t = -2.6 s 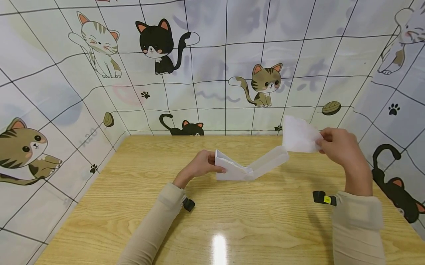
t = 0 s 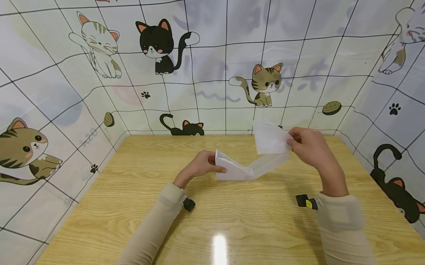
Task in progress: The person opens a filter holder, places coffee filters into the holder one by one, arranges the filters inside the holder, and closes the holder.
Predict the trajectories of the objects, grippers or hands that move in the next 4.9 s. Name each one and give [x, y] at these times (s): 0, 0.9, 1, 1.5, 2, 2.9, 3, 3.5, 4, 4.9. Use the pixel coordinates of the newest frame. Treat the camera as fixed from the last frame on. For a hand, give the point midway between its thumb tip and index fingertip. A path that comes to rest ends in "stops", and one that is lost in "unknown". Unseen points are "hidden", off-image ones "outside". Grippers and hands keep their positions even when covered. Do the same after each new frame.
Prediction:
white paper coffee filter: [270, 139] [265, 141] [265, 141] [263, 141] [258, 143] [254, 145] [253, 145] [250, 147] [244, 150] [237, 154]
right hand: [291, 139] [285, 141] [284, 141] [282, 142] [279, 144] [273, 145] [273, 145] [270, 146] [264, 148] [254, 154]

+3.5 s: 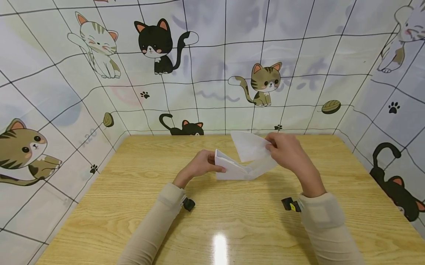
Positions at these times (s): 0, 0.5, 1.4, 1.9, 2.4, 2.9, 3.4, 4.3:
white paper coffee filter: [249, 146] [244, 150] [236, 153] [234, 155] [234, 155] [233, 156] [233, 157] [231, 159]
right hand: [269, 146] [263, 148] [253, 153] [250, 156] [249, 157] [249, 158] [248, 160] [246, 163]

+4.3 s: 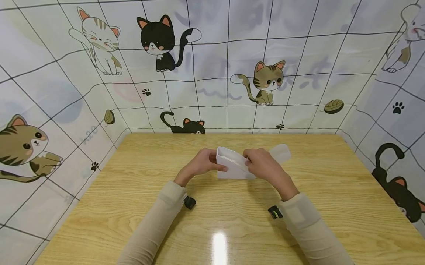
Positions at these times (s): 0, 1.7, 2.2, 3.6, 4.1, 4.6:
right hand: [247, 162] [243, 164] [248, 161] [280, 144] [282, 151] [283, 153]

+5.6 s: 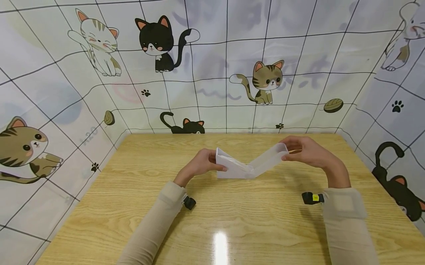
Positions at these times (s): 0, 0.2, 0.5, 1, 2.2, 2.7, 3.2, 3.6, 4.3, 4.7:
right hand: [282, 152] [282, 152] [280, 150] [279, 150] [276, 148] [273, 147] [271, 147] [270, 146] stops

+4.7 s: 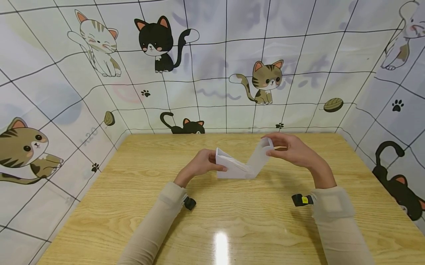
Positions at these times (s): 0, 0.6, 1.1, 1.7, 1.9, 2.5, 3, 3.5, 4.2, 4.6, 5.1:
right hand: [267, 145] [265, 145] [262, 145] [261, 145] [260, 145] [258, 145] [256, 146] [255, 146] [253, 147] [252, 148] [250, 149]

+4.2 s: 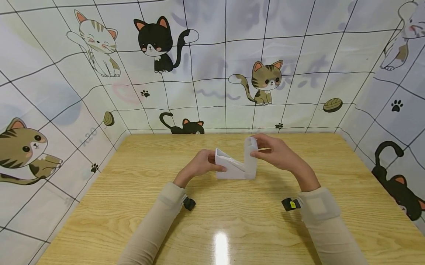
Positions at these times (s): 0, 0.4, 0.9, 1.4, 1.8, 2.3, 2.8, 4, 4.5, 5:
right hand: [253, 147] [251, 148] [250, 149] [249, 150] [248, 151] [247, 152] [246, 154] [243, 156] stops

